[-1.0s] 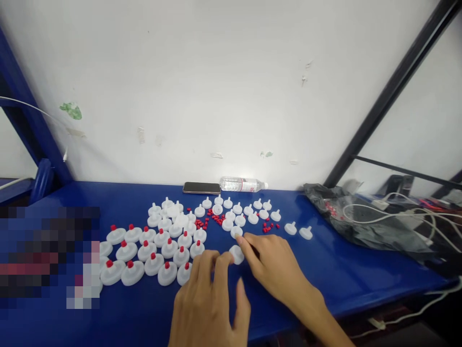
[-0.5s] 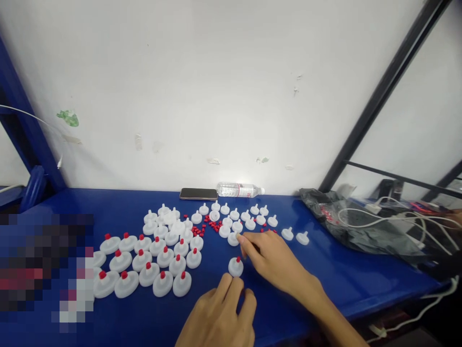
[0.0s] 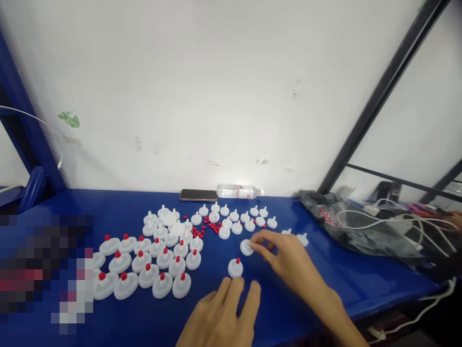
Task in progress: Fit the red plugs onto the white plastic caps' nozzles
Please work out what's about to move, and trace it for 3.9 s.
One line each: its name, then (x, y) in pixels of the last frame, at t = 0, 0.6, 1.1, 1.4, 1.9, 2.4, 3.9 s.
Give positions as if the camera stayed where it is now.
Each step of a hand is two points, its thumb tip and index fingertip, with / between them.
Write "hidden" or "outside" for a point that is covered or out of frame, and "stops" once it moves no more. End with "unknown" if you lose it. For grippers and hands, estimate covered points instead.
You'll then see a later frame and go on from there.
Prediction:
white plastic nozzle cap: (247, 248) (253, 293) (251, 292) (248, 295) (247, 296) (247, 288) (241, 286)
small red plug: hidden hidden (261, 241) (262, 269) (255, 279) hidden hidden
left hand: (235, 304)/(254, 283) (248, 303)/(253, 286) (245, 306)/(251, 291) (246, 303)/(249, 286) (244, 303)/(247, 290) (247, 295)/(249, 281) (244, 298)/(248, 286)
right hand: (251, 246)/(250, 250) (265, 238)/(261, 237) (262, 243)/(261, 247) (259, 262)/(261, 268) (255, 276)/(252, 282) (254, 268)/(253, 294) (250, 274)/(255, 300)

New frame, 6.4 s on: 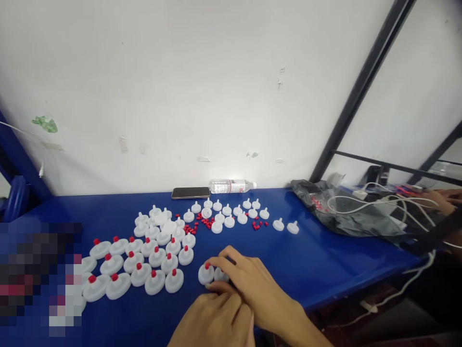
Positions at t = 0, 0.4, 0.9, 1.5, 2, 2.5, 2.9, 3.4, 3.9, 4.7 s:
white cap with red plug: (220, 275) (181, 336) (113, 327) (109, 335) stops
white plastic nozzle cap: (206, 274) (163, 342) (79, 340) (82, 337) (82, 337) (82, 337) (82, 337) (82, 337) (82, 337) hidden
white plastic nozzle cap: (188, 241) (188, 241) (188, 241) (188, 241) (189, 239) (195, 250) (195, 251) (195, 252) (196, 252) (200, 253)
small red plug: (207, 265) (163, 333) (75, 330) (76, 329) (76, 329) (76, 329) (76, 329) (76, 329) hidden hidden
right hand: (215, 284)/(206, 270) outside/(158, 327) outside/(95, 314) (236, 232)/(238, 238) (191, 237)/(187, 230) (193, 243)/(195, 245) (194, 244)/(196, 246) (193, 248)/(193, 248) (199, 240)/(188, 225) (221, 207)/(211, 208)

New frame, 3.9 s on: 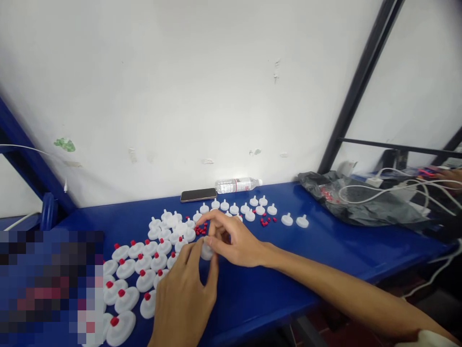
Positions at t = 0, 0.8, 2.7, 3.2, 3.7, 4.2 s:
white plastic nozzle cap: (207, 251) (212, 252) (235, 265) (233, 265) (235, 265) hidden
left hand: (209, 253)/(207, 242) (213, 254)/(209, 247) (234, 270)/(234, 251) (234, 271)/(233, 253) (237, 272)/(235, 256) unknown
right hand: (208, 239)/(196, 225) (227, 206)/(217, 208) (249, 233)/(242, 231) (235, 260)/(241, 261) (247, 251)/(251, 275) (245, 257)/(254, 278)

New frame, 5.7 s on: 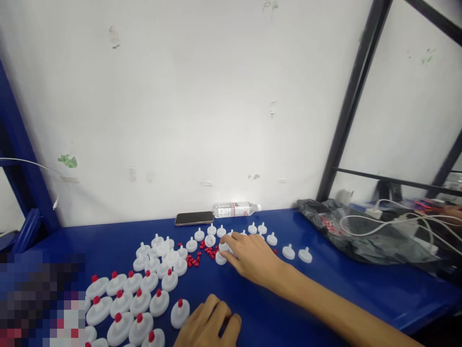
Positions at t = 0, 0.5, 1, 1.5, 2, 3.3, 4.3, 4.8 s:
white plastic nozzle cap: (222, 257) (235, 316) (234, 314) (234, 312) (233, 313) (241, 319) (219, 299) (190, 293)
small red plug: (275, 270) (275, 270) (270, 271) (239, 289) (238, 297) hidden (218, 291) (191, 285)
right hand: (223, 253)/(225, 248) (244, 299)/(246, 309) (271, 269)/(273, 274) (238, 286)/(235, 289) (236, 295)/(239, 302) (240, 297)/(258, 326) (238, 292)/(252, 324) (237, 293)/(254, 326)

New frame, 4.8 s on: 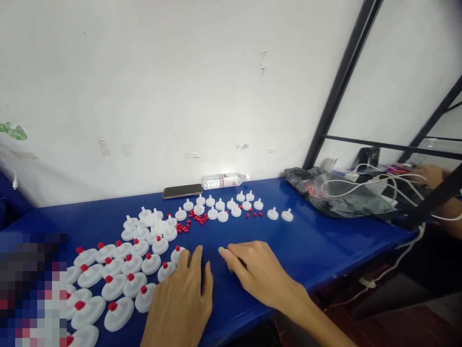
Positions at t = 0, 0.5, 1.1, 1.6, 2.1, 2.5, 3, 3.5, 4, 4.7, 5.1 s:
white plastic nozzle cap: (235, 211) (235, 211) (218, 267) (219, 269) (218, 268) (214, 267) (217, 269) (218, 266) (214, 264) (217, 273) (219, 276)
small red plug: hidden hidden hidden hidden (241, 213) (226, 252) hidden hidden hidden hidden hidden
left hand: (197, 266)/(198, 250) (201, 264)/(206, 253) (215, 270)/(219, 259) (215, 270)/(222, 255) (215, 271)/(222, 253) (214, 269)/(214, 251) (218, 271)/(218, 253) (226, 273)/(220, 255) (219, 271)/(222, 242) (218, 276)/(226, 243) (218, 281)/(226, 246)
right hand: (222, 250)/(237, 273) (234, 199)/(243, 205) (219, 236)/(237, 256) (245, 213)/(249, 213) (241, 216)/(240, 218) (229, 250)/(225, 254) (223, 258)/(220, 260) (224, 246)/(237, 263) (222, 252)/(231, 269) (237, 270)/(222, 272) (235, 272)/(224, 276)

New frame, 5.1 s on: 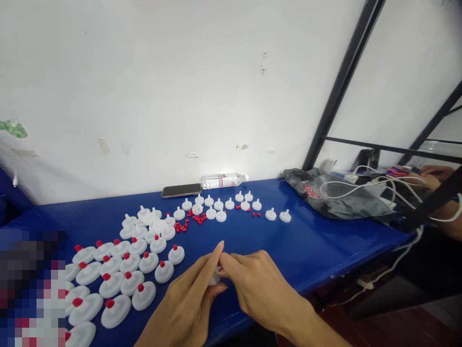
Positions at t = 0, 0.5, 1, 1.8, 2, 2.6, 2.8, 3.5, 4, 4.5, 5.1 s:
white plastic nozzle cap: (215, 276) (212, 268) (211, 266) (215, 269) (216, 271) (219, 275) (220, 273) (218, 269) (125, 248) (41, 259) (58, 264)
small red plug: hidden hidden hidden hidden hidden hidden hidden hidden (125, 239) (27, 255) (53, 256)
left hand: (215, 280)/(223, 246) (220, 275)/(217, 255) (218, 272)/(214, 251) (222, 276)/(219, 254) (223, 279)/(221, 256) (222, 291)/(225, 268) (225, 286)/(223, 260) (220, 275)/(223, 254) (131, 240)/(132, 236) (38, 247)/(46, 247) (53, 252)/(64, 248)
right hand: (232, 271)/(221, 275) (221, 254)/(233, 284) (227, 248)/(239, 274) (226, 254)/(244, 276) (227, 258)/(244, 280) (225, 261)/(245, 281) (226, 257)/(243, 280) (226, 258)/(243, 280) (228, 260)/(236, 288) (224, 268)/(236, 295) (221, 270)/(235, 298)

